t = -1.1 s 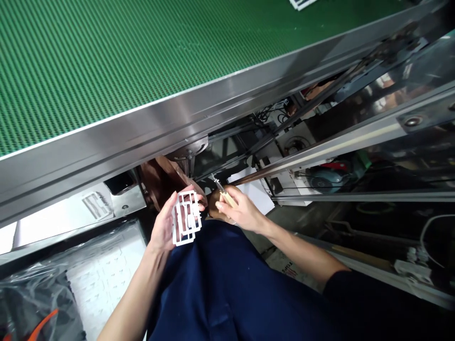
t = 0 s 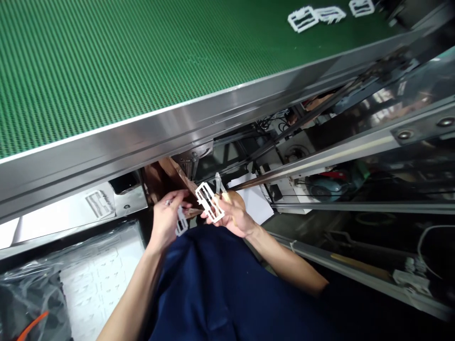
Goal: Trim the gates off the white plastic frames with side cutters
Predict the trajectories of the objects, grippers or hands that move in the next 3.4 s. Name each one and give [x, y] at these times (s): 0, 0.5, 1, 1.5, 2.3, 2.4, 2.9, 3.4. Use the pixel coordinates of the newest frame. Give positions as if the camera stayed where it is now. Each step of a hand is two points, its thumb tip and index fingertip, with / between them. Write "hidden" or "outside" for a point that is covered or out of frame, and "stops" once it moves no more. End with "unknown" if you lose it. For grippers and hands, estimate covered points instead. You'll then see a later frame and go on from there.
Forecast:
side cutters with yellowish handles: [223, 192] [231, 192] [228, 191] [214, 194] [208, 195] [198, 199] [154, 220] [94, 231]
white plastic frame: [210, 203] [218, 198] [216, 198] [200, 202] [192, 203] [179, 202] [140, 223] outside
white plastic frame: [181, 221] [179, 217] [179, 214] [177, 213] [173, 218] [172, 217] [139, 226] outside
left hand: [187, 193]/[188, 191] [181, 196]/[186, 193] [170, 188]/[189, 187] [164, 188]/[186, 185] [165, 192]/[180, 189] [162, 191]/[177, 189] [125, 221]/[130, 212] outside
right hand: [216, 204]/[211, 207] [231, 190]/[220, 201] [229, 190]/[217, 202] [207, 208]/[207, 204] [204, 195]/[193, 207] [186, 210]/[189, 206] [144, 232]/[151, 217] [88, 241]/[95, 229]

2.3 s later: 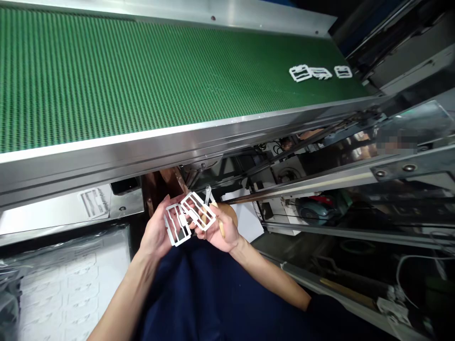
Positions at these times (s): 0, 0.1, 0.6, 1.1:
side cutters with yellowish handles: [214, 206] [204, 208] [154, 225] [90, 230]
white plastic frame: [198, 211] [186, 209] [141, 226] outside
white plastic frame: [177, 224] [176, 224] [139, 230] outside
left hand: [173, 197]/[187, 196] [170, 196]/[183, 197] [128, 222]/[132, 214] outside
right hand: [211, 205]/[198, 216] [194, 218]/[194, 214] [143, 236]/[151, 221] [82, 240]/[91, 229]

